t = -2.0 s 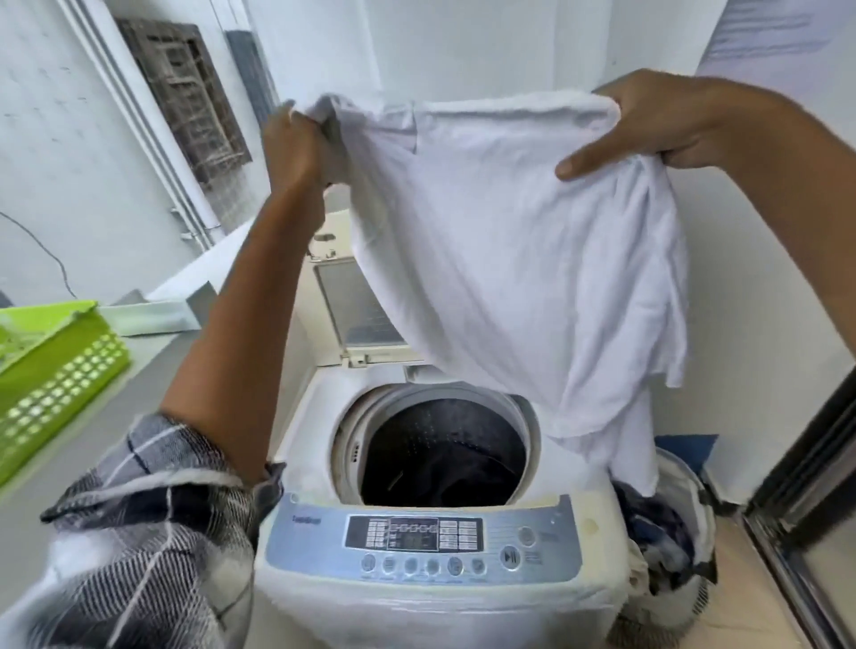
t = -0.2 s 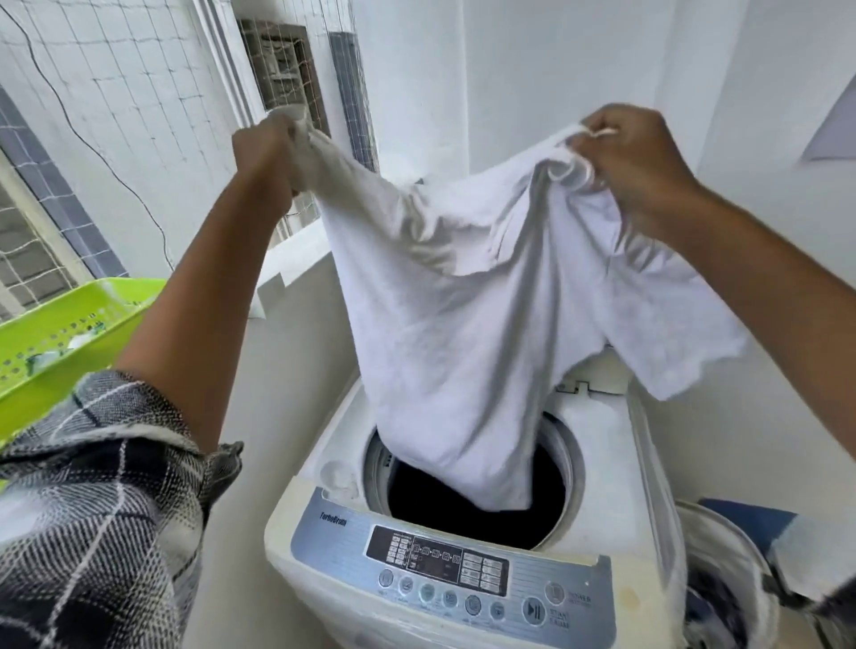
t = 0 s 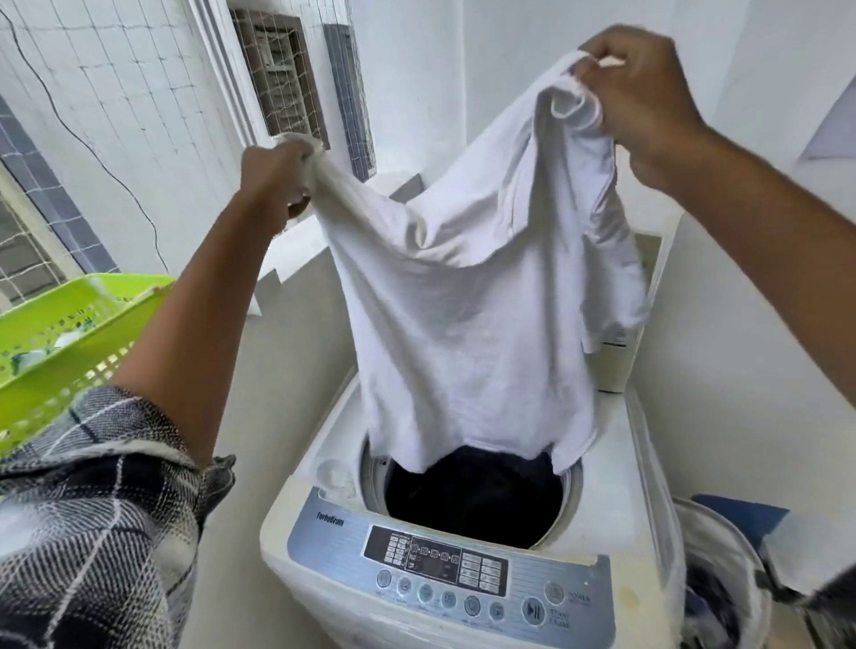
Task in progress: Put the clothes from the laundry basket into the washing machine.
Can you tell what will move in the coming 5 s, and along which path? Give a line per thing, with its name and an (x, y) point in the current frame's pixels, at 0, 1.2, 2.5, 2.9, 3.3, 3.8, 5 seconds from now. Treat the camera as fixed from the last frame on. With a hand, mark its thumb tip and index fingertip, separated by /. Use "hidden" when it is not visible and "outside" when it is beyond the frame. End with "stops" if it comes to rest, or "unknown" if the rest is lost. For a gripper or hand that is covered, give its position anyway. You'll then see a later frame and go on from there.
white shirt: (475, 288) (479, 518) stops
white T-shirt: hidden hidden (675, 558) (656, 597) (708, 528) (769, 455) (528, 326)
left hand: (312, 152)/(310, 161) (456, 426)/(455, 421) (696, 587)/(692, 590) (661, 609)/(659, 613) (710, 576)/(686, 546) (753, 422)/(757, 426) (357, 161)/(358, 163)
right hand: (577, 66)/(572, 67) (549, 408)/(548, 417) (705, 627)/(698, 634) (671, 639)/(678, 648) (719, 568)/(720, 566) (770, 521)/(767, 506) (616, 191)/(633, 205)

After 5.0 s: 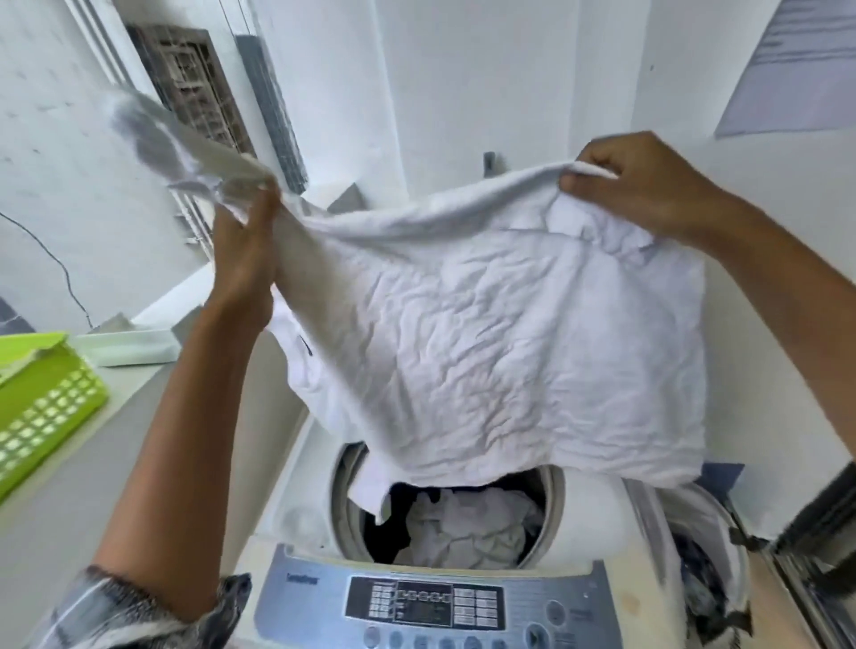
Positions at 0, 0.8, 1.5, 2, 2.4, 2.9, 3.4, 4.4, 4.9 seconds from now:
white T-shirt: (488, 335) (408, 352) (462, 342) (437, 331) (455, 385) (452, 535) stops
left hand: (272, 174)/(273, 177) (347, 282)/(367, 273) (350, 305)/(351, 316) (305, 232)/(281, 266) (350, 258)/(360, 263) (425, 422)/(419, 433) (601, 436)/(604, 440) (676, 568)/(673, 569) (635, 592)/(633, 590)
right hand: (560, 183)/(578, 196) (369, 193)/(345, 182) (679, 66)/(463, 175) (514, 192)/(525, 182) (504, 256)/(513, 254) (514, 413)/(507, 410) (634, 424)/(627, 422) (688, 557)/(700, 555) (644, 555)/(643, 557)

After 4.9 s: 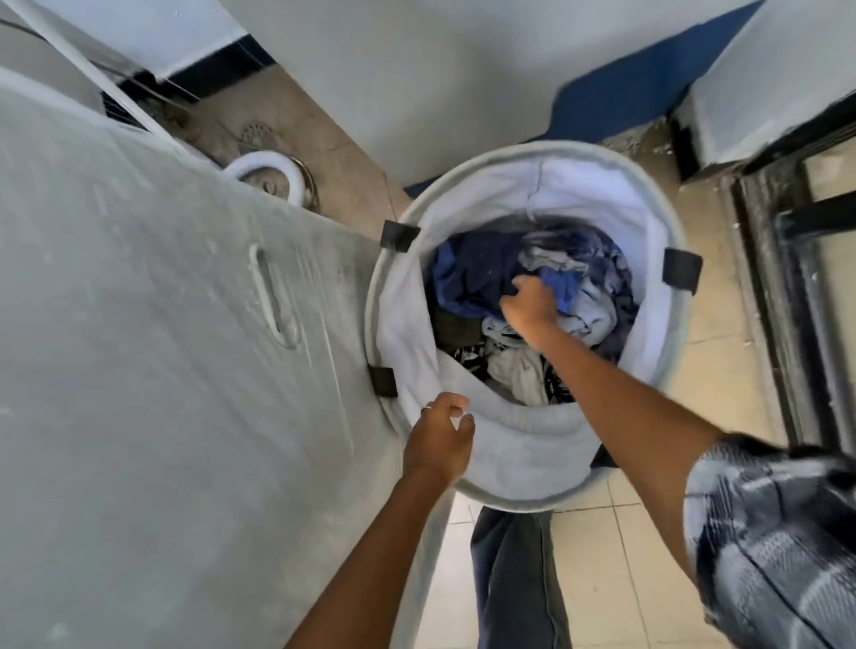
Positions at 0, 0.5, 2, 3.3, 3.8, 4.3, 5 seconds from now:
blue and grey polo shirt: (515, 278) (521, 338) hidden hidden hidden hidden hidden
left hand: (465, 415)/(468, 400) (504, 457)/(500, 410) unknown
right hand: (507, 301)/(506, 302) (558, 409)/(609, 454) unknown

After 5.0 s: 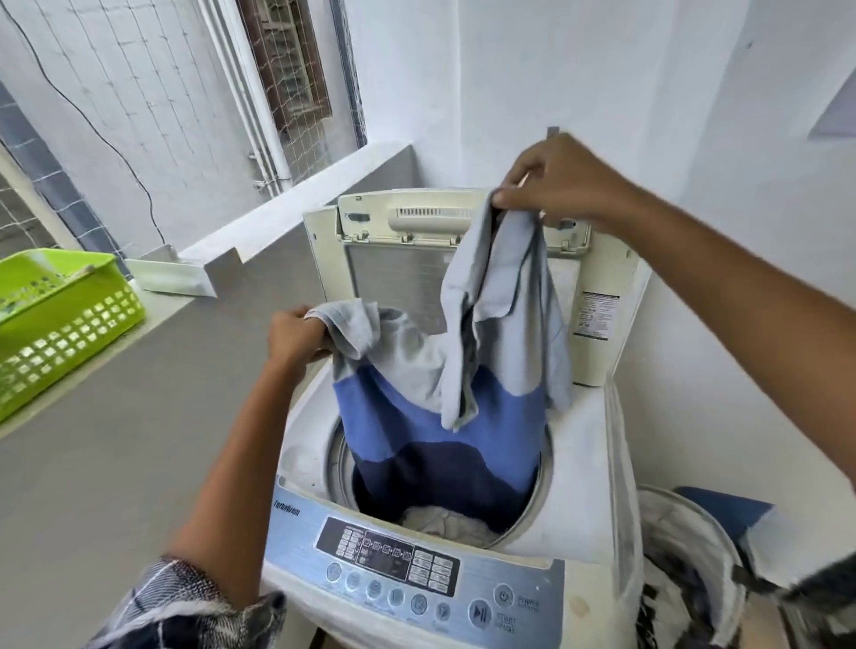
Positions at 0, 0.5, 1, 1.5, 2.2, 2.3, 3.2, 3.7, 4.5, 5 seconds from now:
blue and grey polo shirt: (455, 388) (462, 499) stops
blue plaid shirt: (680, 566) (680, 566) (680, 566) (680, 566) (678, 559) (672, 558) (713, 510) (787, 409) (836, 427) (722, 307)
left hand: (317, 325)/(331, 322) (401, 404)/(408, 394) (585, 438)/(597, 439) (738, 557)/(736, 570) (638, 615)/(637, 613) (636, 622)/(635, 620) (699, 557)/(682, 540) (748, 474)/(744, 478) (840, 385)/(845, 369) (596, 237)/(603, 237)
right hand: (490, 201)/(500, 197) (493, 391)/(497, 398) (622, 406)/(608, 405) (721, 545)/(719, 557) (674, 572)/(696, 573) (670, 569)/(692, 569) (740, 502)/(745, 513) outside outside (781, 231)/(813, 200)

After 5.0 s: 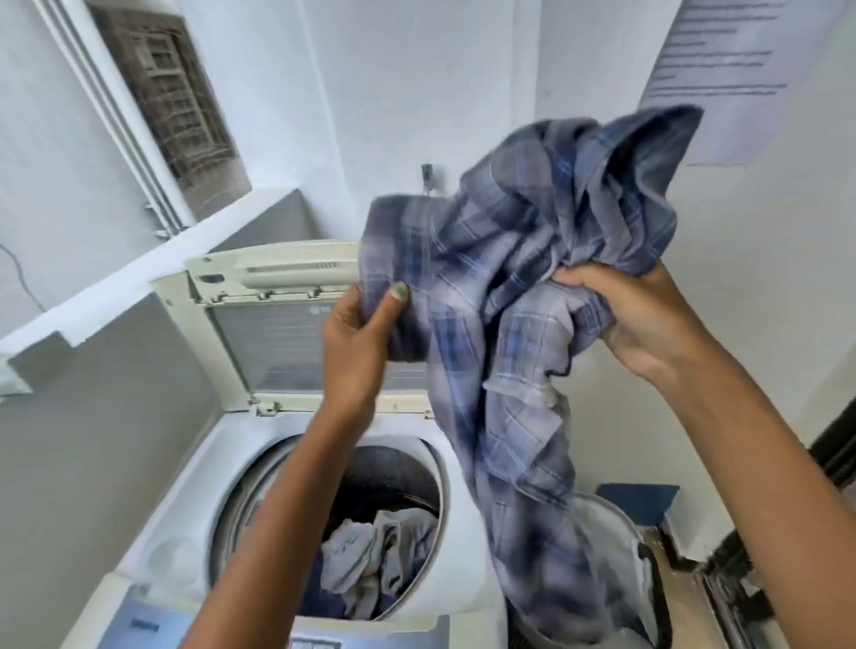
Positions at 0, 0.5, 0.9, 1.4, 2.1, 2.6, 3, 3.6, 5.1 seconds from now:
blue plaid shirt: (515, 348) (273, 255) (284, 360) (276, 433) (301, 441) (271, 394) (287, 445) (351, 562) hidden
left hand: (401, 291)/(406, 291) (34, 96)/(53, 89) (88, 192)/(97, 197) (168, 259)/(168, 263) (166, 359)/(158, 326) (90, 262)/(104, 256) (157, 309)/(173, 298) (331, 543)/(335, 520) (570, 612)/(571, 611)
right hand: (552, 271)/(559, 246) (251, 68)/(246, 26) (292, 296)/(296, 287) (364, 404)/(356, 364) (342, 373)/(354, 372) (238, 207)/(245, 203) (255, 316)/(245, 304) (387, 529)/(382, 534) (571, 593)/(574, 594)

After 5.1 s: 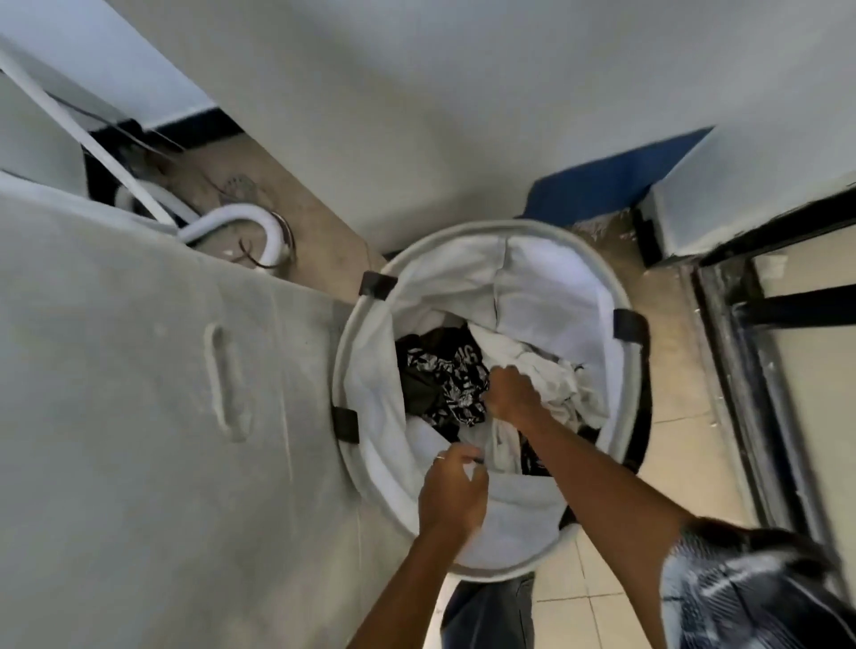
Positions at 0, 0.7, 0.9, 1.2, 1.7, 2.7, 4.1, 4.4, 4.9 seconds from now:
black and white leaf-print garment: (455, 379) (464, 447) (520, 578) hidden hidden hidden hidden hidden hidden
left hand: (479, 464)/(483, 452) (446, 476)/(467, 460) (403, 561)/(434, 501) unknown
right hand: (488, 393)/(493, 389) (494, 465)/(508, 487) (579, 578)/(576, 595) unknown

